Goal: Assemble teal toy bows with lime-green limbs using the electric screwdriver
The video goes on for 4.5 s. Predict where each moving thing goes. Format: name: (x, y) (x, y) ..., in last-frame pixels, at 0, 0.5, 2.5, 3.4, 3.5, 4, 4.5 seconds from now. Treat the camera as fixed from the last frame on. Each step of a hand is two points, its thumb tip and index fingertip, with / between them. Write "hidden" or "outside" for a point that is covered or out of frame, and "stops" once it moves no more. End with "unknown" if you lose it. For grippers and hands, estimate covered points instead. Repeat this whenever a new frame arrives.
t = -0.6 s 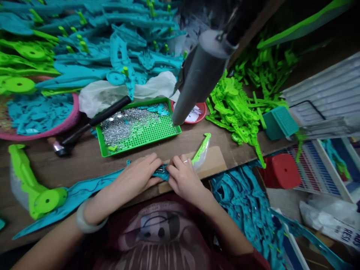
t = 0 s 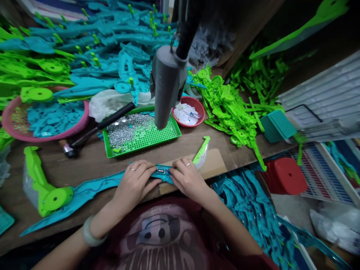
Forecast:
teal bow cover shell: hidden hidden hidden (155, 173) (147, 175) (127, 182) (131, 176)
right hand: (170, 175)/(171, 173) (169, 190)/(169, 178) (164, 182)/(161, 181) (170, 170)/(145, 160) (165, 173)/(139, 166) (145, 173)/(114, 175) (145, 180)/(138, 166)

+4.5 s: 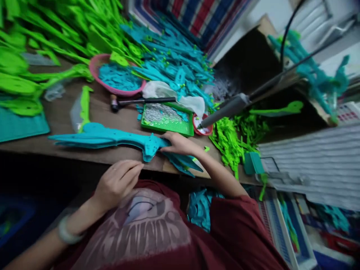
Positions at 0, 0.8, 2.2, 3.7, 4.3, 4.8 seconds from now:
teal bow body with lime-green limbs: (143, 148) (146, 148) (155, 149) (149, 159) stops
teal bow cover shell: (151, 144) (152, 144) (170, 145) (138, 156) (139, 158) (142, 158)
left hand: (137, 172)/(145, 166) (149, 160)/(157, 149) (177, 166)/(190, 156) (111, 182)/(107, 175) (114, 179)/(111, 180) (114, 186)/(115, 178)
right hand: (161, 151)/(159, 140) (161, 152)/(164, 144) (225, 159)/(223, 155) (125, 174)/(118, 153) (130, 178)/(121, 156) (133, 176)/(124, 155)

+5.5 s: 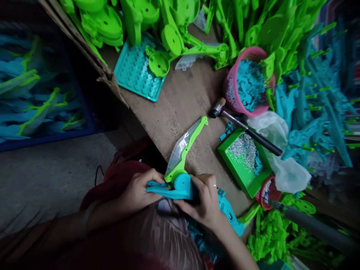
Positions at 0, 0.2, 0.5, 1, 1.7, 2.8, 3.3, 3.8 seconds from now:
teal bow body with lime-green limbs: (207, 200) (207, 197) (206, 196) (216, 206) (214, 190) (206, 189) (206, 189) (211, 190)
teal bow cover shell: (207, 198) (207, 196) (206, 195) (220, 205) (217, 189) (211, 189) (211, 188) (215, 189)
grey electric screwdriver: (321, 229) (321, 229) (321, 229) (321, 229) outside outside outside outside
left hand: (165, 190)/(161, 186) (164, 189)/(161, 188) (166, 195)/(165, 174) (170, 187)/(178, 176) (211, 208)/(226, 206) (207, 213)/(215, 209) (207, 213)/(215, 210) (211, 211)/(217, 208)
right hand: (177, 198)/(189, 176) (177, 198)/(188, 176) (177, 198)/(187, 174) (174, 196)/(185, 168) (315, 201)/(332, 187) (224, 203)/(241, 197) (273, 252)/(296, 226) (282, 197)/(270, 194)

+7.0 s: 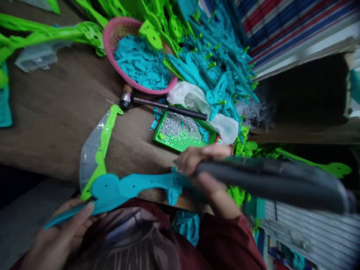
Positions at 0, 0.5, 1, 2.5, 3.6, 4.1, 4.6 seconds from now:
grey electric screwdriver: (270, 180) (279, 135) (277, 184) (261, 183) (302, 220) (279, 183) (261, 146)
right hand: (188, 172)/(190, 158) (234, 130)/(239, 118) (247, 173)/(247, 167) (239, 181)/(240, 170) (265, 213)/(269, 194) (256, 185)/(271, 177) (212, 207)/(209, 200)

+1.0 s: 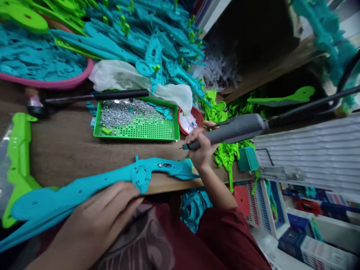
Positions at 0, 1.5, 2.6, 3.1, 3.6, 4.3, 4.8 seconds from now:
grey electric screwdriver: (231, 131) (219, 138) (252, 155) (235, 130) (202, 99) stops
left hand: (146, 191)/(150, 187) (150, 157)/(148, 159) (174, 171)/(177, 169) (176, 166)/(172, 163) (174, 177)/(176, 178) (155, 170)/(153, 170) (163, 185)/(170, 186)
right hand: (199, 133)/(201, 127) (190, 143)/(193, 133) (210, 164)/(213, 143) (210, 141)/(224, 127) (180, 181)/(172, 175) (181, 153)/(177, 153) (176, 143)/(176, 144)

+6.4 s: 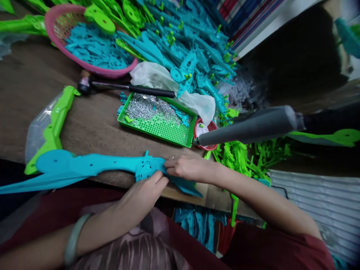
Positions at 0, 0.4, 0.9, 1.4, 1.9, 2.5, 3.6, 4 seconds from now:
left hand: (158, 184)/(164, 188) (156, 183)/(162, 189) (162, 182)/(168, 184) (172, 191)/(166, 187) (164, 171)/(166, 167) (75, 189)/(64, 192) (114, 209)/(127, 209) (154, 173)/(160, 161)
right hand: (170, 175)/(173, 175) (172, 176)/(178, 177) (173, 170)/(174, 169) (173, 200)/(166, 190) (184, 171)/(176, 164) (212, 185)/(209, 180) (169, 188)/(165, 184) (173, 171)/(173, 171)

